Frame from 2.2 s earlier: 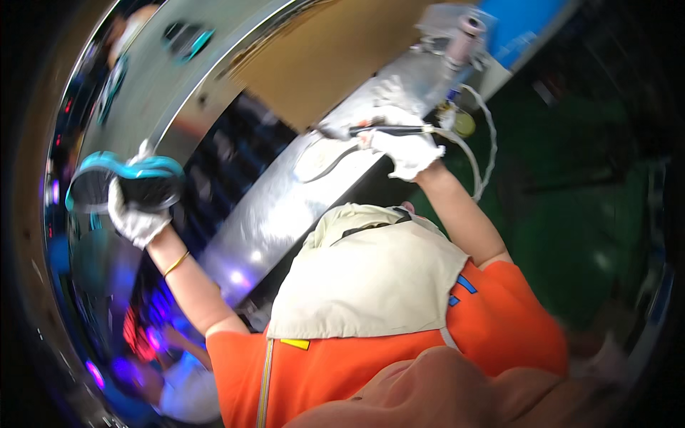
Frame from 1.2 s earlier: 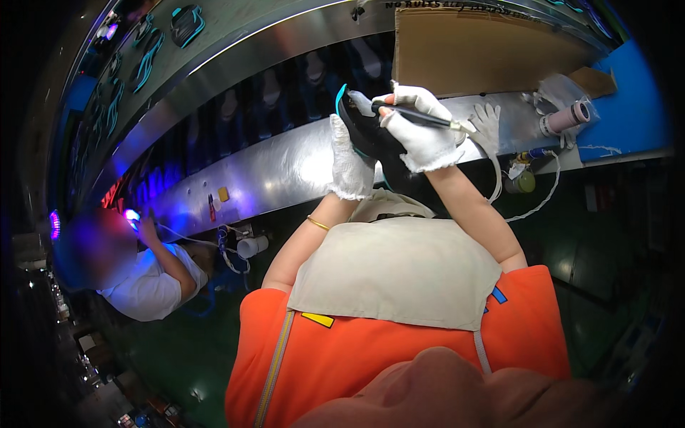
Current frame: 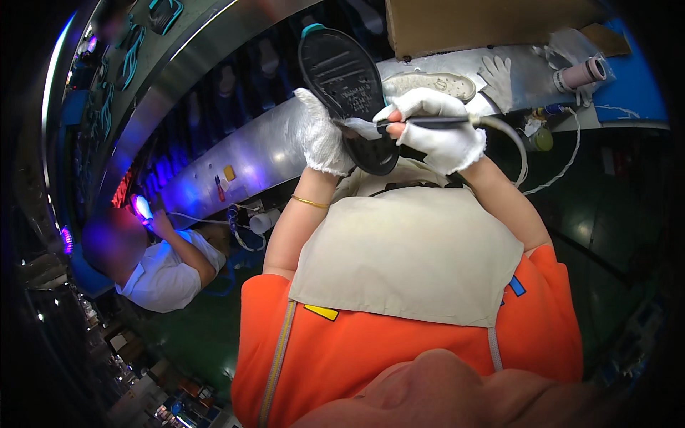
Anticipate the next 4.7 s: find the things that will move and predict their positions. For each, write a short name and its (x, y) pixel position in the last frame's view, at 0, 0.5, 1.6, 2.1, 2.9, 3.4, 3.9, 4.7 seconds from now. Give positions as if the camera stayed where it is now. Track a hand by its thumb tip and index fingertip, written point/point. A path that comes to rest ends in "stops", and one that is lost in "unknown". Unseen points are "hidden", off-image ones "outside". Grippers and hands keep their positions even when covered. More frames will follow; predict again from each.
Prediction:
black glue brush with hose: (423, 123) (415, 104) (407, 100) (410, 92) (402, 82) (407, 94) (424, 81) (415, 104)
black and teal shoe sole: (349, 98) (298, 70) (346, 74) (336, 72) (360, 91) (339, 81) (339, 58) (332, 43)
left hand: (300, 93)/(351, 82) (238, 95)/(335, 33) (329, 31)/(358, 40) (319, 27)/(346, 34) (309, 68)/(363, 52) (289, 69)/(346, 49) (275, 77)/(344, 40) (276, 55)/(342, 26)
right hand: (396, 127)/(393, 117) (384, 110)/(387, 103) (385, 125)/(382, 116) (394, 112)/(389, 104) (376, 84)/(376, 69) (377, 104)/(374, 93) (391, 87)/(391, 76) (389, 113)/(384, 105)

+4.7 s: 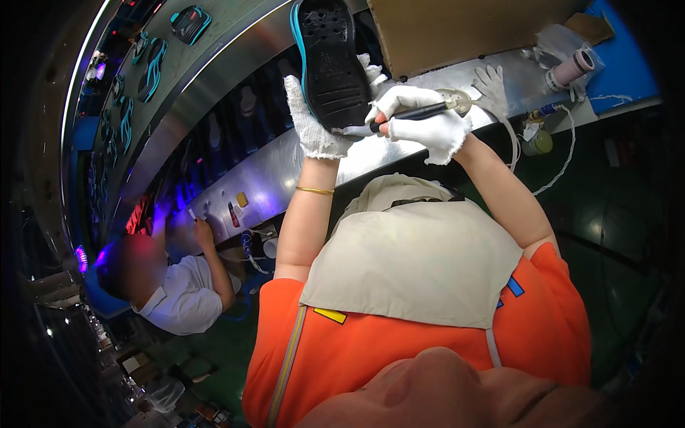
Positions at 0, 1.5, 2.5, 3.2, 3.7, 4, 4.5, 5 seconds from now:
black glue brush with hose: (409, 114) (428, 86) (431, 93) (431, 94) (492, 36) (485, 58) (470, 61) (472, 77)
black and teal shoe sole: (332, 66) (379, 92) (368, 78) (359, 64) outside stops
black and teal shoe sole: (190, 24) (190, 24) (190, 24) (190, 24) (190, 24) (190, 24) (203, 27) (193, 50)
left hand: (283, 79)/(339, 51) (368, 63)/(395, 85) (325, 81)/(371, 65) (320, 67)/(369, 53) outside outside (191, 16)/(170, 15) (197, 57)/(210, 41)
right hand: (386, 125)/(381, 118) (417, 107)/(409, 101) (403, 95)/(401, 90) (417, 99)/(415, 93) (468, 35)/(469, 22) (470, 61)/(471, 46) (450, 63)/(451, 50) (458, 78)/(457, 68)

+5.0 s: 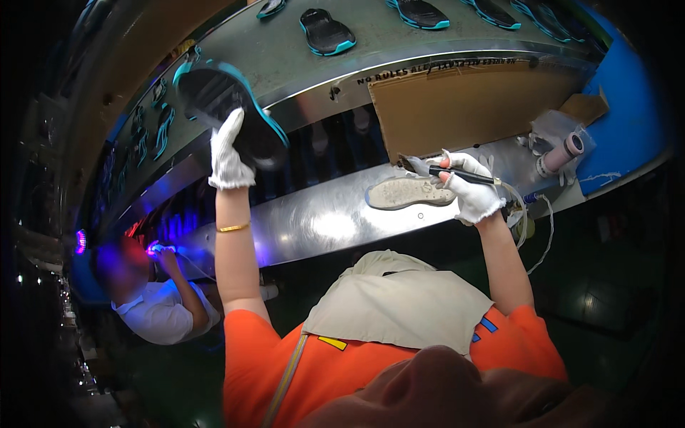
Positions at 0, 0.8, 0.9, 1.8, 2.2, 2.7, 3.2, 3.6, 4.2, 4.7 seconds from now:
black glue brush with hose: (454, 174) (358, 193) (364, 191) (394, 209) (387, 204) (373, 199) (351, 216) (365, 200) stops
black and teal shoe sole: (232, 112) (343, 199) (342, 200) (346, 219) (344, 216) (321, 183) (283, 169) (288, 163) (329, 164) (318, 172)
left hand: (234, 117)/(246, 105) (308, 176)/(341, 161) (302, 177)/(338, 162) (316, 191)/(354, 186) (315, 198)/(358, 194) (277, 179)/(339, 161) (246, 184)/(300, 141) (246, 178)/(318, 143) (309, 137)/(339, 143) (311, 140)/(332, 136)
right hand: (442, 175)/(443, 166) (341, 193)/(343, 181) (348, 195)/(351, 183) (379, 212)/(380, 205) (376, 206)/(376, 202) (353, 200)/(354, 195) (333, 217)/(337, 211) (346, 205)/(348, 199) (345, 214)/(343, 208) (349, 218)/(346, 212)

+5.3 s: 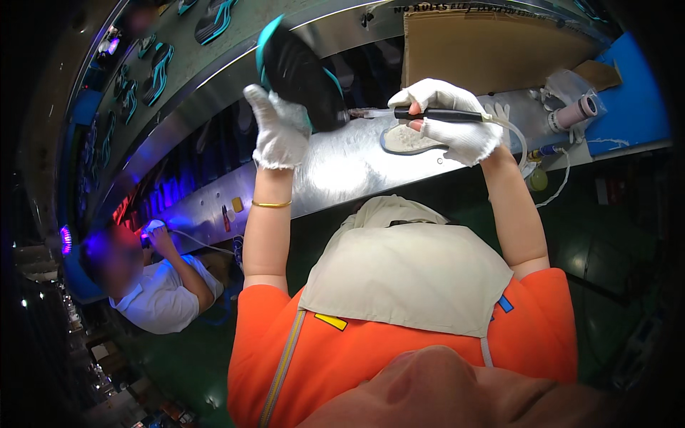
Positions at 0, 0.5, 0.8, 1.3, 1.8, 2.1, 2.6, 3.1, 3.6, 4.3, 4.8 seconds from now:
black glue brush with hose: (430, 113) (423, 99) (421, 115) (404, 152) (408, 151) (411, 154) (420, 143) (411, 154) (418, 138) (432, 143) (419, 156)
black and teal shoe sole: (302, 77) (367, 133) (364, 128) (343, 116) (334, 92) (333, 87) (341, 79) (368, 86) (386, 114) (363, 89) (365, 101)
left hand: (251, 83)/(309, 58) (350, 119)/(379, 103) (320, 107)/(364, 98) (302, 104)/(360, 91) (299, 105)/(359, 80) (297, 104)/(351, 76) (302, 87)/(363, 70) (335, 73)/(380, 78) (382, 88)/(395, 103) (331, 89)/(381, 87) (339, 106)/(375, 96)
right hand: (415, 128)/(414, 113) (398, 101)/(401, 89) (398, 119)/(399, 106) (382, 160)/(380, 150) (386, 158)/(386, 149) (388, 158)/(390, 152) (396, 154)/(393, 147) (396, 168)/(396, 160) (406, 159)/(398, 149) (407, 154)/(402, 148) (390, 164)/(389, 157)

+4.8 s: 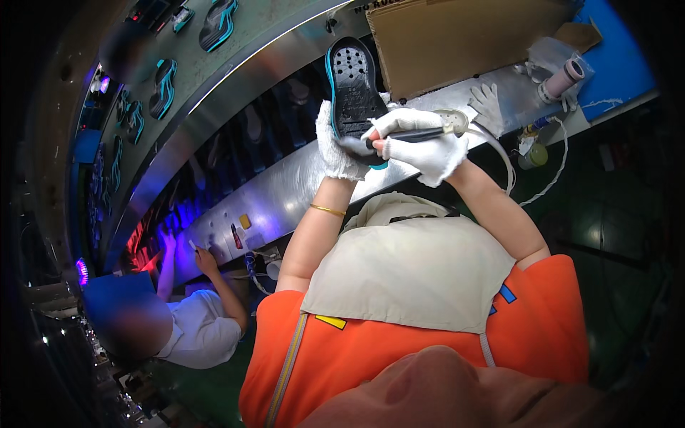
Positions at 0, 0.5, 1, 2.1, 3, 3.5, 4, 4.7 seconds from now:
black glue brush with hose: (407, 136) (441, 72) (503, 98) (528, 101) (500, 101) (502, 108) stops
black and teal shoe sole: (356, 102) (371, 105) (324, 2) (266, 1) stops
left hand: (327, 104)/(358, 89) (339, 99)/(382, 88) (264, 2)/outside (331, 200)/(331, 205) stops
right hand: (380, 147)/(378, 142) (415, 69)/(416, 60) (486, 94)/(489, 80) (536, 97)/(527, 92) (514, 90)/(494, 75) (507, 102)/(505, 97) stops

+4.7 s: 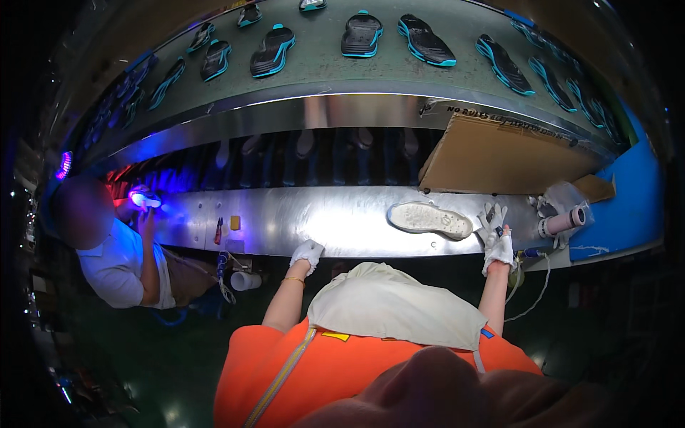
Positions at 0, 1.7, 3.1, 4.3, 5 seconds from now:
black glue brush with hose: (500, 231) (497, 237) (430, 245) (438, 222) (444, 229)
black and teal shoe sole: (272, 51) (336, 58) (380, 213) (379, 221) (375, 201)
left hand: (320, 246)/(317, 250) (353, 79)/(348, 58) (361, 173)/(406, 177) (358, 181)/(397, 185) (359, 184)/(405, 194)
right hand: (506, 230)/(505, 224) (490, 230)/(491, 220) (422, 234)/(423, 227) (416, 222)/(421, 212) (424, 227)/(425, 225)

